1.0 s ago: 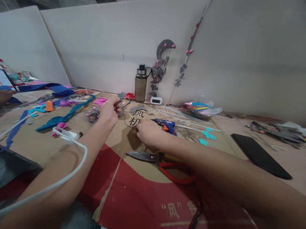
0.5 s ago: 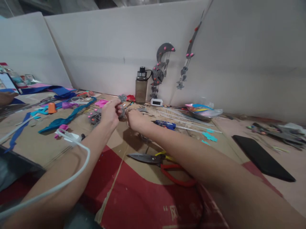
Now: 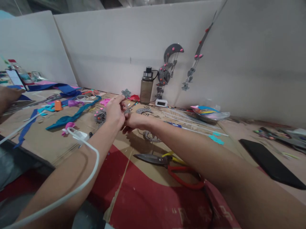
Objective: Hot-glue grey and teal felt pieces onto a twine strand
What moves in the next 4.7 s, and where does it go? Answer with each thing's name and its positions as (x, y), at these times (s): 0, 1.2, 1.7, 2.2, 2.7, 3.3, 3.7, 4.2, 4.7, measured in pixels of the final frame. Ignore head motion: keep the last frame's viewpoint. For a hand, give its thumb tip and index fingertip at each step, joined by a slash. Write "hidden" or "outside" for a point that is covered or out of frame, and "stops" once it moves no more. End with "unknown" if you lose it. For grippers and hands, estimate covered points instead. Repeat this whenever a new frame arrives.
grey felt flower: (126, 94) (129, 95) (133, 100) (137, 111) (137, 110) (142, 118) (145, 123) hidden hidden
left hand: (125, 97)/(122, 99) (127, 98)/(124, 99) (131, 102)/(130, 103) (135, 109)/(133, 110) (136, 110)/(134, 110) (143, 121)/(143, 122) (143, 121)/(141, 124) (144, 124)/(145, 122) (146, 124)/(144, 124)

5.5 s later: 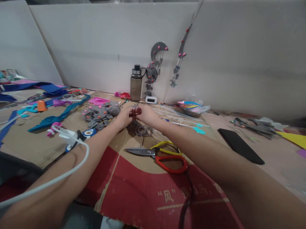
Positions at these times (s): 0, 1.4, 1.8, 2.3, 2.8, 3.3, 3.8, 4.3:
blue hot glue gun: (165, 121) (165, 121) (162, 122) (164, 112) (158, 114) stops
left hand: (137, 118)/(137, 113) (136, 120)/(138, 121) stops
right hand: (138, 117)/(136, 114) (150, 129)/(147, 129) (162, 127)/(168, 126) (166, 124)/(166, 120) (158, 126)/(157, 120) (156, 121)/(157, 121) stops

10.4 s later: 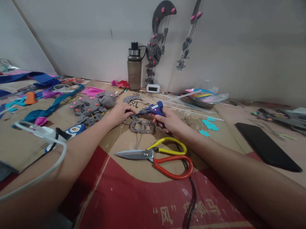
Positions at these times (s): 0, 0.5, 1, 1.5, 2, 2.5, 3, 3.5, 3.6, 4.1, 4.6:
blue hot glue gun: (155, 109) (155, 110) (156, 109) (156, 109) (156, 109) (155, 110) (155, 109) (156, 109) (155, 109) (155, 109) (164, 106)
right hand: (155, 117)/(156, 114) (156, 117)/(156, 115) (156, 117)/(156, 114) (156, 117)/(155, 114) (156, 116)/(155, 114) (155, 117)/(155, 115) (155, 116)/(155, 114) (155, 116)/(154, 114) (155, 116)/(155, 115) (155, 117)/(155, 114) (162, 112)/(163, 111)

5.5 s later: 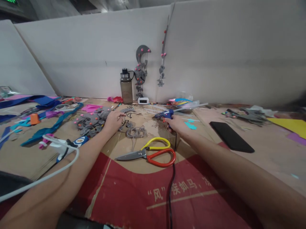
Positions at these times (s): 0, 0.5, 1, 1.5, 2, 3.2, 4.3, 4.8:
scissors with red and yellow handles: (144, 153) (144, 153) (143, 144) (156, 125) (174, 120) (211, 115) (194, 125) (201, 133)
left hand: (123, 116)/(126, 116) (121, 116)/(124, 116) (117, 116)/(120, 114) (119, 117)/(121, 116) (120, 117)/(123, 116) (122, 116)/(125, 115) (124, 117)/(126, 117) (120, 110)/(121, 111)
right hand: (164, 119)/(165, 121) (155, 138)/(150, 134) (154, 150)/(146, 137) (160, 132)/(159, 124) (177, 123)/(176, 119) (200, 117)/(206, 112) (193, 129)/(194, 122) unknown

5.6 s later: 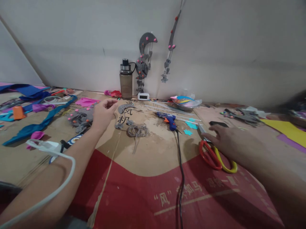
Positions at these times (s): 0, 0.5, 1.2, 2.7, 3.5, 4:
teal felt flower: (188, 132) (188, 132) (188, 130) (134, 110) (141, 118) (145, 123)
left hand: (117, 104)/(118, 102) (121, 111)/(121, 110) (128, 113)/(127, 112) (136, 107)/(132, 109) (145, 121)/(141, 115) (147, 123)/(146, 121)
right hand: (204, 131)/(210, 133) (186, 109)/(182, 110) (191, 132)/(185, 127) (137, 143)/(136, 146) (151, 119)/(151, 122) (152, 120)/(151, 121)

